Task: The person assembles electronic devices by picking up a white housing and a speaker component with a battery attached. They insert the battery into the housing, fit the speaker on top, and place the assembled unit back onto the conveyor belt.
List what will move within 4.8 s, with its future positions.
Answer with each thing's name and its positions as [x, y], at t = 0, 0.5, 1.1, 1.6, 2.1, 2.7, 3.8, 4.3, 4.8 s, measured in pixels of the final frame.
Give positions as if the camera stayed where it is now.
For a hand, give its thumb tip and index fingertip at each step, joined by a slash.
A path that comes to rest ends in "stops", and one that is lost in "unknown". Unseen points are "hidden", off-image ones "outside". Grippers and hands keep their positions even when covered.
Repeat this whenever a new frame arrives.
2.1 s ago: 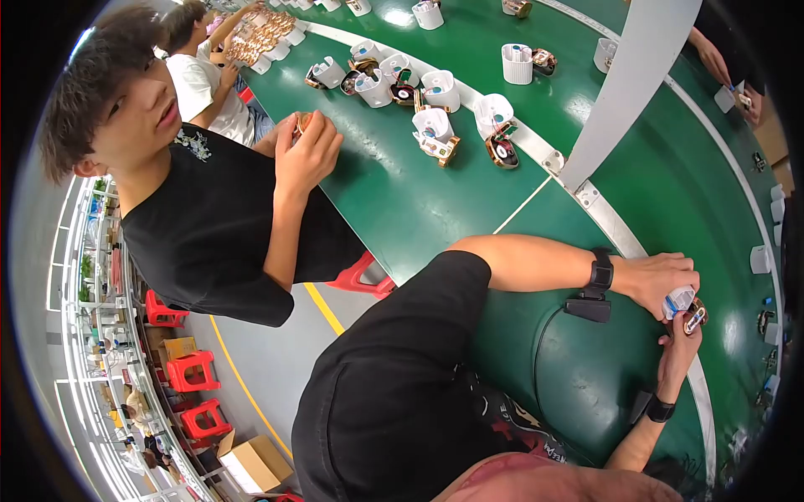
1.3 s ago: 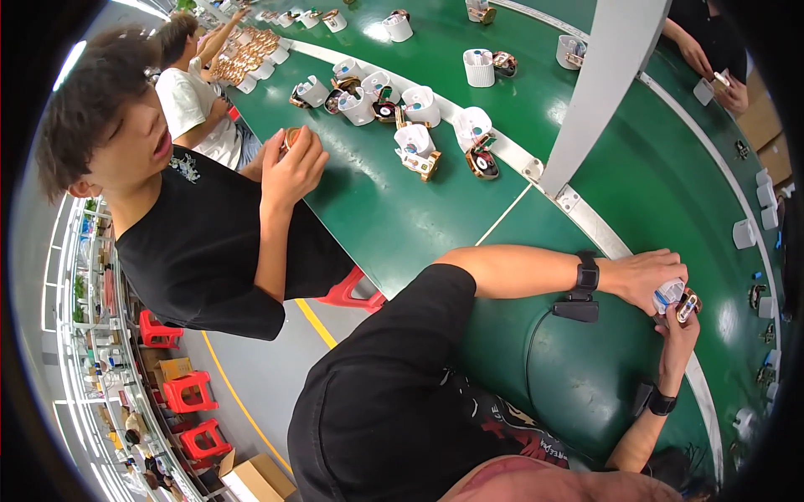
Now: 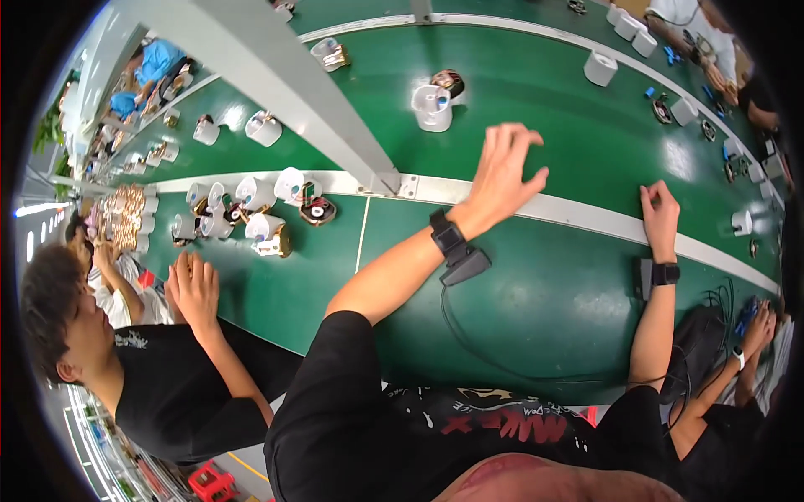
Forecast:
gold speaker with blue battery: [662, 110] [662, 110] [658, 134] [654, 156] [561, 248] [549, 223] [563, 229] [558, 228] [573, 223]
white plastic housing: [741, 222] [741, 222] [741, 222] [741, 222] [741, 222] [741, 222] [621, 182] [550, 152] [559, 172]
left hand: [538, 168]/[529, 130] [547, 195]/[543, 183] [539, 194]/[532, 184] [544, 193]/[542, 181] [566, 225]/[570, 202] [550, 204]/[557, 189] [559, 212]/[574, 186] [544, 162]/[522, 115] [548, 190]/[543, 145]
right hand: [645, 185]/[653, 197] [654, 166]/[658, 170] [623, 96]/[626, 86] [655, 157]/[662, 157] [570, 209]/[569, 209] [706, 221]/[719, 225] [616, 184]/[597, 172] [580, 195]/[577, 183] [576, 205]/[576, 190]

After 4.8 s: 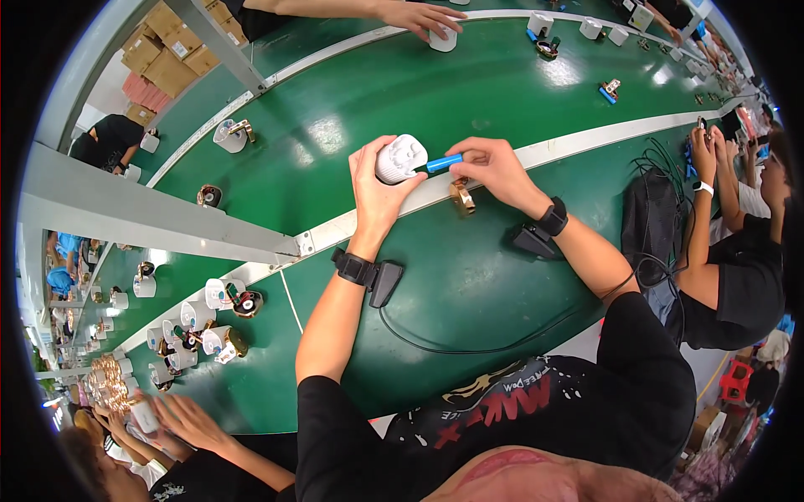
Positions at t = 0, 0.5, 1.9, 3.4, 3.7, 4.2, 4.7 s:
gold speaker with blue battery: [459, 190] [459, 185] [458, 210] [370, 145] [353, 150] stops
white plastic housing: [401, 159] [418, 165] [437, 176] [339, 151] [320, 160] stops
gold speaker with blue battery: [609, 90] [609, 90] [609, 90] [571, 92] [558, 87] [479, 129] [498, 131]
left hand: [421, 176]/[393, 141] [433, 188]/[413, 146] [447, 209]/[437, 156] [357, 161]/[308, 138] [377, 163]/[341, 134] [391, 169]/[385, 150] [426, 189]/[420, 176]
right hand: [452, 173]/[446, 160] [455, 165]/[463, 159] [451, 172]/[436, 158] [567, 101]/[581, 100] [566, 93]/[559, 93] [492, 136]/[474, 131] [470, 156]/[459, 151]

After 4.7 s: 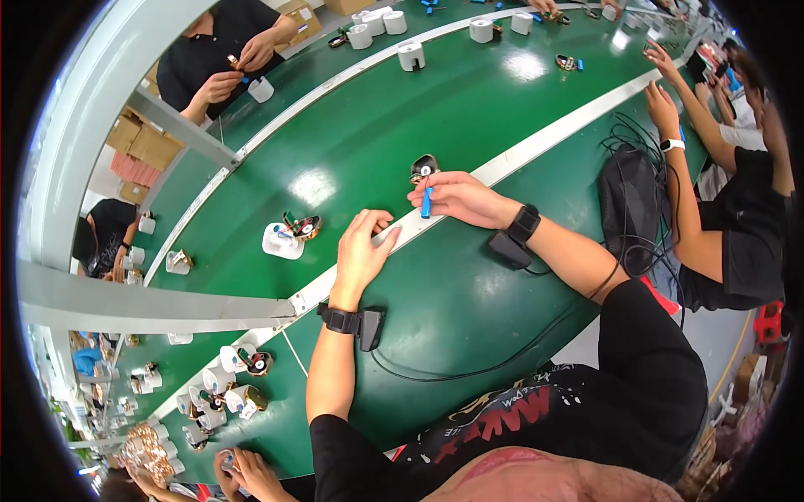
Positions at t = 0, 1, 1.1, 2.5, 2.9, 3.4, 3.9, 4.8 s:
gold speaker with blue battery: [425, 174] [471, 129] [471, 131] [432, 142] [411, 158] [396, 188] [400, 184] [254, 216]
white plastic housing: [411, 56] [406, 70] [410, 73] [405, 209] [414, 214] [414, 217] [398, 201] [296, 207]
gold speaker with blue battery: [567, 63] [567, 63] [567, 63] [567, 63] [567, 63] [567, 63] [567, 63] [522, 83]
left hand: [398, 230]/[390, 220] [413, 73]/[394, 57] [413, 77]/[393, 61] [410, 230]/[391, 191] [426, 242]/[405, 198] [424, 240]/[400, 199] [404, 229]/[374, 192] [317, 224]/[287, 224]
right hand: [430, 190]/[420, 188] [463, 159]/[462, 160] [464, 157]/[463, 158] [425, 172]/[419, 164] [422, 199]/[417, 184] [429, 215]/[422, 202] [447, 189]/[434, 176] [547, 92]/[548, 78]

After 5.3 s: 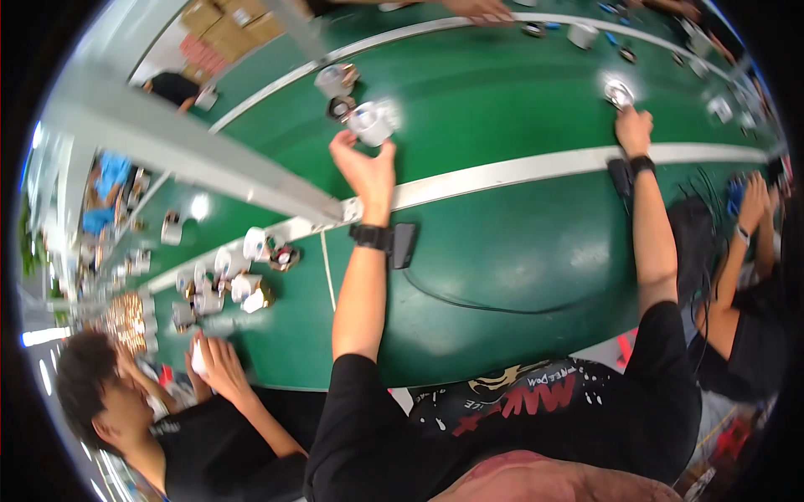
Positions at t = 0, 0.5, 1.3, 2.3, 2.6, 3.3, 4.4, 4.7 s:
gold speaker with blue battery: [619, 95] [514, 174] [491, 220] stops
left hand: [385, 139]/[349, 131] [385, 144]/[354, 135] [434, 166]/[432, 158] [422, 162]/[420, 158] [422, 160]/[420, 160] [381, 109]/[385, 119] [483, 76]/[500, 77] [483, 131]/[498, 122]
right hand: [621, 108]/[626, 107] [529, 155]/[530, 167] [554, 137]/[552, 141] [640, 130]/[640, 130] [601, 104]/[602, 104] [522, 144]/[516, 139] [399, 173]/[397, 156] [449, 198]/[447, 166]

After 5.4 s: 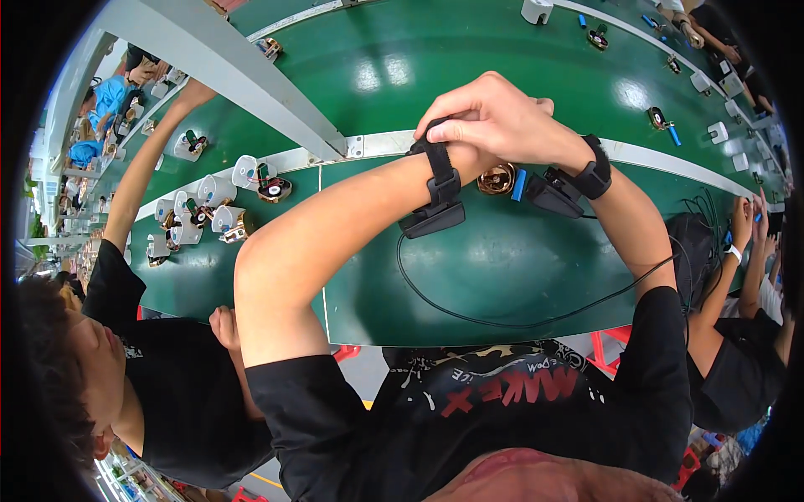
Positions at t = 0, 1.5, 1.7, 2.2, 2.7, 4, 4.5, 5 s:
gold speaker with blue battery: [660, 120] [660, 120] [660, 120] [660, 120] [660, 120] [660, 120] [660, 120] [585, 99]
left hand: [542, 127]/[550, 123] [543, 185]/[544, 166] [551, 178]/[549, 157] [541, 158]/[541, 145] [533, 136]/[532, 132] [439, 16]/[443, 16] [453, 26]/[457, 45] [438, 127]/[434, 122]
right hand: [436, 137]/[422, 132] [408, 62]/[402, 65] [413, 47]/[409, 55] [440, 153]/[429, 143] [430, 211]/[408, 148] [421, 196]/[418, 171] [416, 201]/[428, 179] [607, 111]/[612, 102]

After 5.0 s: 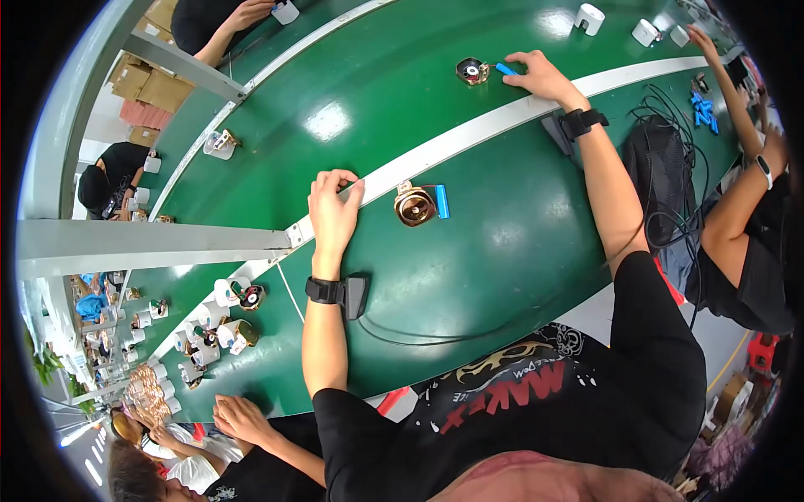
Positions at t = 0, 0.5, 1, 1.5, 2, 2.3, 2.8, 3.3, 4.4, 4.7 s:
gold speaker with blue battery: [476, 72] [463, 81] [381, 131] stops
left hand: [355, 180]/[349, 177] [359, 136]/[365, 141] [427, 136]/[416, 133] [436, 144]/[430, 140] [425, 154]/[416, 149] [416, 151]/[407, 150] [429, 154]/[419, 139] [465, 168]/[459, 160] [386, 116]/[391, 117] [403, 133]/[405, 132]
right hand: [507, 68]/[510, 55] [475, 92]/[481, 75] [380, 274]/[347, 261] [349, 236]/[344, 225] [307, 204]/[314, 199] [315, 198]/[325, 189] [307, 239]/[307, 227] [302, 240]/[302, 228] [333, 279]/[299, 254] [327, 268]/[311, 254]

